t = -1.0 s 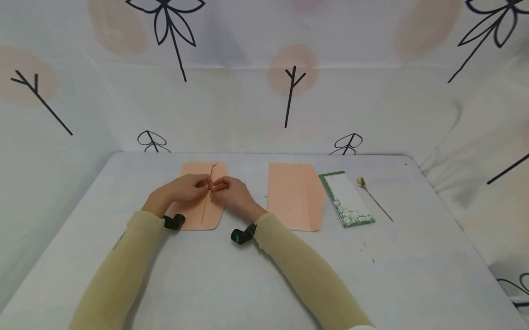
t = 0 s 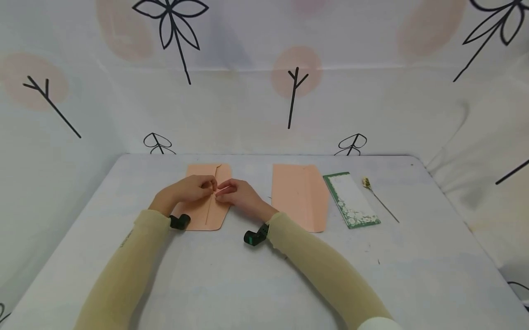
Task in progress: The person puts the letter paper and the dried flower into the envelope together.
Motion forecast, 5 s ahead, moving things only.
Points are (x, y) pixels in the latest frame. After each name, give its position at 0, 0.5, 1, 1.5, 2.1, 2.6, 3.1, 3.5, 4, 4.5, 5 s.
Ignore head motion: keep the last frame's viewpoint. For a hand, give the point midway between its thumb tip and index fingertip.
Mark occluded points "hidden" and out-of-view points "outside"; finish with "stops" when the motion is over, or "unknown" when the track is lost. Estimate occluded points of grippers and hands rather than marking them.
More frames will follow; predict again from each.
left hand: (219, 191) (219, 191) (218, 191) (219, 190) (218, 190) (218, 189) (217, 189) (217, 189) (218, 189) (223, 190) (260, 197)
right hand: (224, 194) (228, 194) (239, 194) (265, 193) (304, 193) (329, 195) (329, 210) (325, 220) (323, 220) (320, 225) (319, 226)

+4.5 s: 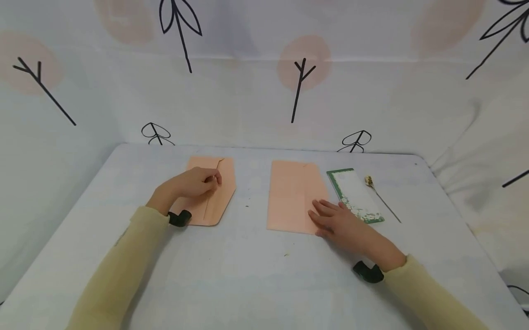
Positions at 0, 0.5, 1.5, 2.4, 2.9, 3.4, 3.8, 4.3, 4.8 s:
left hand: (224, 185) (261, 194) (301, 203) (308, 205) (311, 206) stops

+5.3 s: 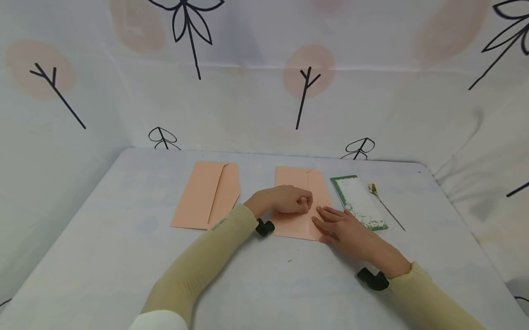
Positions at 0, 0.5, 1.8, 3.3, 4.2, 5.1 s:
right hand: (325, 231) (325, 231) (359, 215) (380, 215) (378, 214) (375, 211)

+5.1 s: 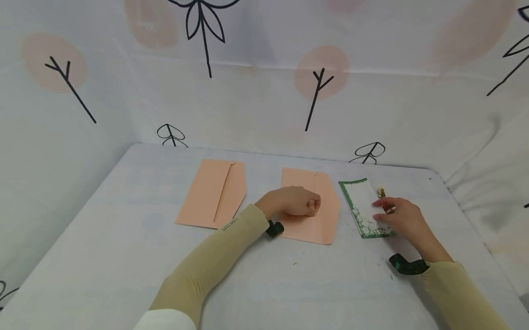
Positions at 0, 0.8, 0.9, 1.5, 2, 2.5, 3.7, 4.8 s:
green-bordered letter paper: (365, 207) (368, 211) (370, 211) (379, 205) (379, 191) (363, 194) (338, 204) (334, 208)
right hand: (383, 214) (386, 211) (387, 211) (401, 205) (402, 194) (385, 195) (359, 205) (352, 210)

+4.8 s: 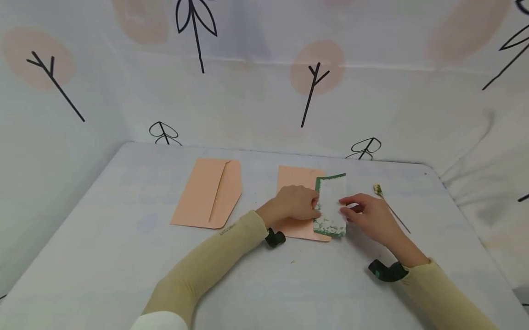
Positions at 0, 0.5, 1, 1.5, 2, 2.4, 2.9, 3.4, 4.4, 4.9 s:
green-bordered letter paper: (331, 205) (327, 207) (324, 207) (323, 207) (323, 206) (321, 204) (318, 197) (317, 186) hidden hidden
right hand: (349, 207) (345, 208) (339, 209) (339, 209) (339, 205) (334, 205) (332, 204) (330, 204) (330, 206) (339, 207)

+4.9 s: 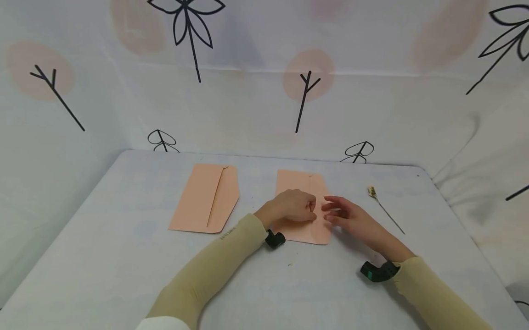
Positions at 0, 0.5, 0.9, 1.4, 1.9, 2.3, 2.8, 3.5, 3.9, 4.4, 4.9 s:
dried flower with stem: (385, 210) (385, 210) (385, 210) (385, 210) (385, 210) (385, 210) (385, 210) (379, 210) (377, 213) (371, 213) (374, 208)
right hand: (333, 209) (352, 204) (375, 200) (395, 201) (407, 205) (406, 209) (398, 211) (394, 216) stops

